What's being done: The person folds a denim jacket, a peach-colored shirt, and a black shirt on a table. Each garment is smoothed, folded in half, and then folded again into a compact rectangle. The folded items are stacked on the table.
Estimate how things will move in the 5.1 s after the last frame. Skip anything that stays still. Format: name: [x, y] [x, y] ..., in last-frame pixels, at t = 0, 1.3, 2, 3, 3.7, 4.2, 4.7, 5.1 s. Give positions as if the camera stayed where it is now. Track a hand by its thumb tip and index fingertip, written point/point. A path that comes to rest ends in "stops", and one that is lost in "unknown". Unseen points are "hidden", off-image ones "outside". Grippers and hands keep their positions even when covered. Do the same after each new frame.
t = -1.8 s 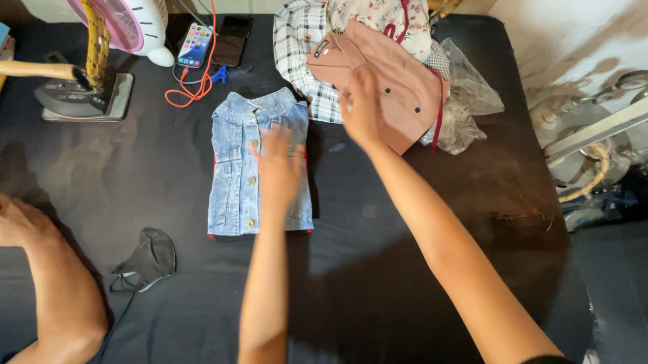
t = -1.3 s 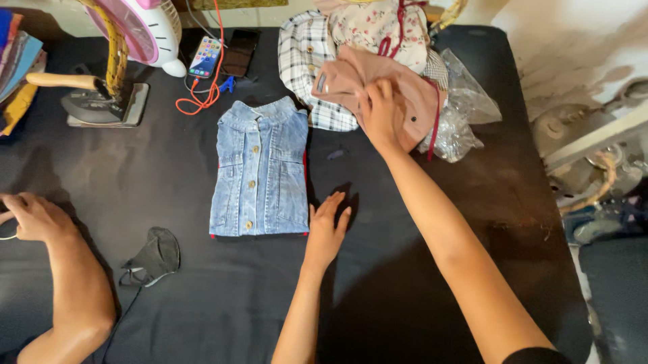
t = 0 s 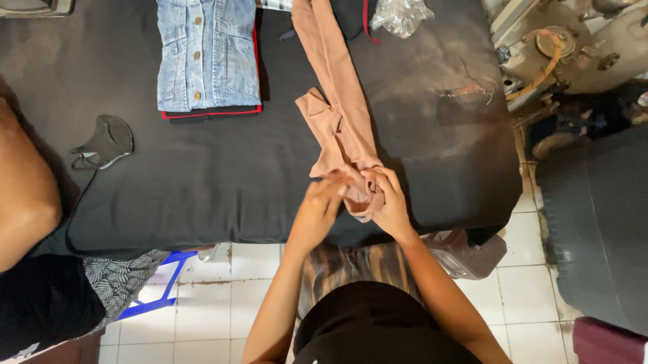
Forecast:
peach collared shirt: [342, 126] [332, 149] [336, 162] [387, 139] [358, 175] [613, 63] [475, 97] [418, 118]
left hand: [344, 194]/[350, 181] [319, 201]/[328, 183] [322, 209]/[325, 195] [297, 197]/[299, 171] [272, 122]/[295, 107] unknown
right hand: [359, 205]/[365, 174] [386, 191]/[382, 164] [363, 215]/[350, 201] [486, 134]/[490, 137] [433, 211]/[444, 180] outside [453, 214]/[458, 194] [360, 210]/[371, 178]

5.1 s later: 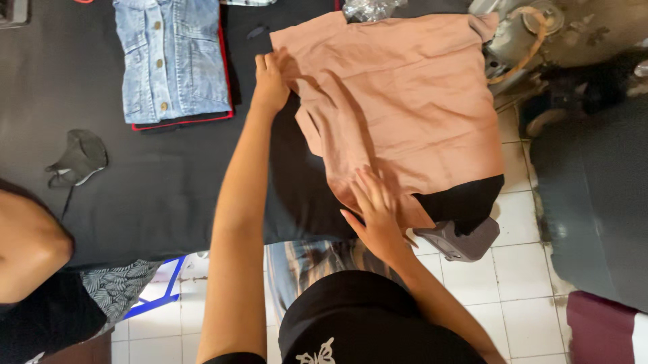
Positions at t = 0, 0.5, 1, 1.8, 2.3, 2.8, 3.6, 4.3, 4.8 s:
peach collared shirt: [400, 111] [392, 113] [392, 114] [370, 119] [363, 124] [352, 125] [364, 139] [358, 133] [364, 114]
left hand: [284, 76]/[277, 50] [308, 74]/[305, 76] [312, 95]/[304, 75] [253, 78]/[252, 44] [261, 102]/[261, 66] [245, 195]/[247, 172] [379, 235]/[363, 181] [352, 205]/[344, 178] [344, 156]/[332, 148]
right hand: [344, 212]/[354, 179] [334, 179]/[337, 173] [312, 198]/[328, 183] [262, 195]/[256, 183] [255, 209]/[246, 195] [314, 177]/[311, 152] [390, 221]/[396, 174] [482, 177]/[469, 162] [484, 107]/[494, 108]

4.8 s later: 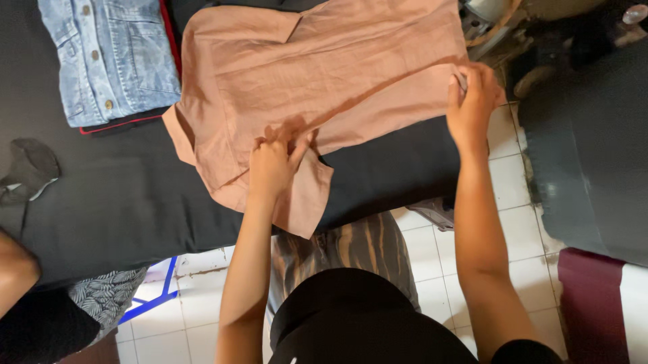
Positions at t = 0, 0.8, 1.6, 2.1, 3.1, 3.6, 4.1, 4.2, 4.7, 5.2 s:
peach collared shirt: [324, 91] [299, 93] [290, 91] [302, 89] [288, 87] [302, 82] [316, 86] stops
left hand: [306, 140]/[294, 131] [202, 199]/[194, 182] [188, 186]/[187, 192] [169, 182]/[183, 191] [179, 182]/[180, 194] [181, 175]/[175, 175] [291, 147]/[285, 129] stops
right hand: [452, 75]/[463, 75] [307, 191]/[292, 178] [247, 166]/[239, 152] [224, 81]/[224, 63] [224, 165]/[219, 139] [231, 161]/[225, 140] [424, 78]/[424, 64] [441, 80]/[463, 54] [440, 88]/[447, 85] [444, 81]/[456, 70]

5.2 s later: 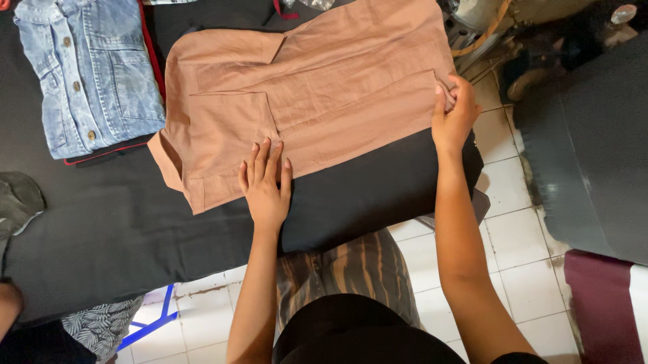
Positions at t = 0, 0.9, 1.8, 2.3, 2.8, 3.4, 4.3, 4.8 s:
peach collared shirt: [309, 101] [311, 99] [283, 94] [280, 94] [285, 92] [260, 123] [271, 111] [286, 95]
left hand: [287, 163]/[280, 145] [285, 164]/[276, 145] [189, 170]/[184, 150] [191, 172]/[180, 152] [198, 159]/[178, 140] [194, 197]/[162, 177] [208, 164]/[182, 138] [177, 129]/[161, 108]
right hand: [438, 89]/[449, 78] [415, 96]/[413, 87] [201, 101]/[196, 78] [215, 158]/[209, 149] [242, 161]/[239, 136] [217, 195]/[205, 167] [227, 156]/[220, 120] [239, 124]/[237, 100]

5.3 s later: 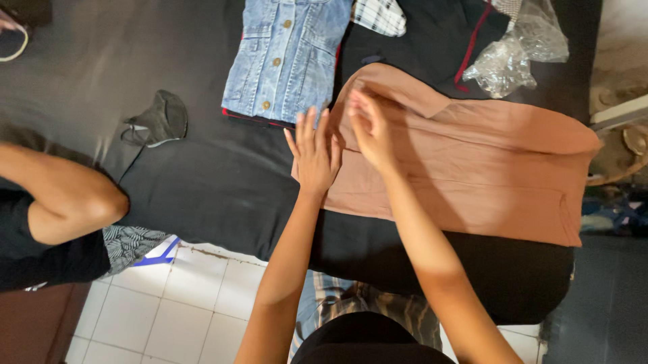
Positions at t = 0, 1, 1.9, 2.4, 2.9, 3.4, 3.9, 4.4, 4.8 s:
peach collared shirt: [446, 162] [441, 162] [453, 162] [444, 182] [449, 188] [450, 189] [452, 193] [448, 189] [443, 183]
left hand: [334, 136]/[323, 111] [280, 126]/[266, 113] [347, 153]/[337, 129] [329, 130]/[327, 118] [324, 132]/[330, 120] [323, 133]/[328, 120] [331, 129]/[328, 118] [391, 157]/[390, 132] [391, 157]/[390, 134]
right hand: [351, 113]/[356, 95] [339, 127]/[340, 105] [413, 69]/[419, 59] [371, 200]/[379, 176] [372, 203]/[373, 189] [363, 216]/[357, 209] [354, 221]/[348, 214] [484, 200]/[507, 188] [548, 174]/[567, 176]

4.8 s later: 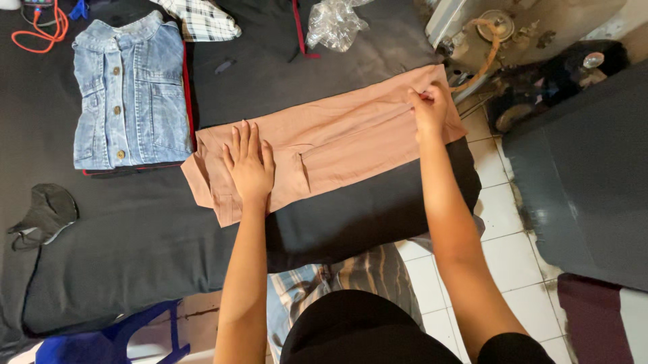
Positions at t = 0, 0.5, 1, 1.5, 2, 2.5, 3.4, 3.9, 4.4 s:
left hand: [264, 143]/[253, 124] [263, 143]/[253, 124] [262, 143]/[253, 125] [262, 144]/[251, 126] [266, 146]/[242, 128] [265, 145]/[243, 127] [236, 175]/[251, 168] [246, 174]/[246, 173] [241, 165]/[222, 152]
right hand: [411, 90]/[426, 84] [430, 92]/[440, 93] [412, 106]/[417, 97] [387, 103]/[392, 79] [388, 101]/[400, 74] [389, 101]/[400, 76] [302, 181]/[287, 174] [291, 154]/[303, 159] [295, 153]/[294, 131]

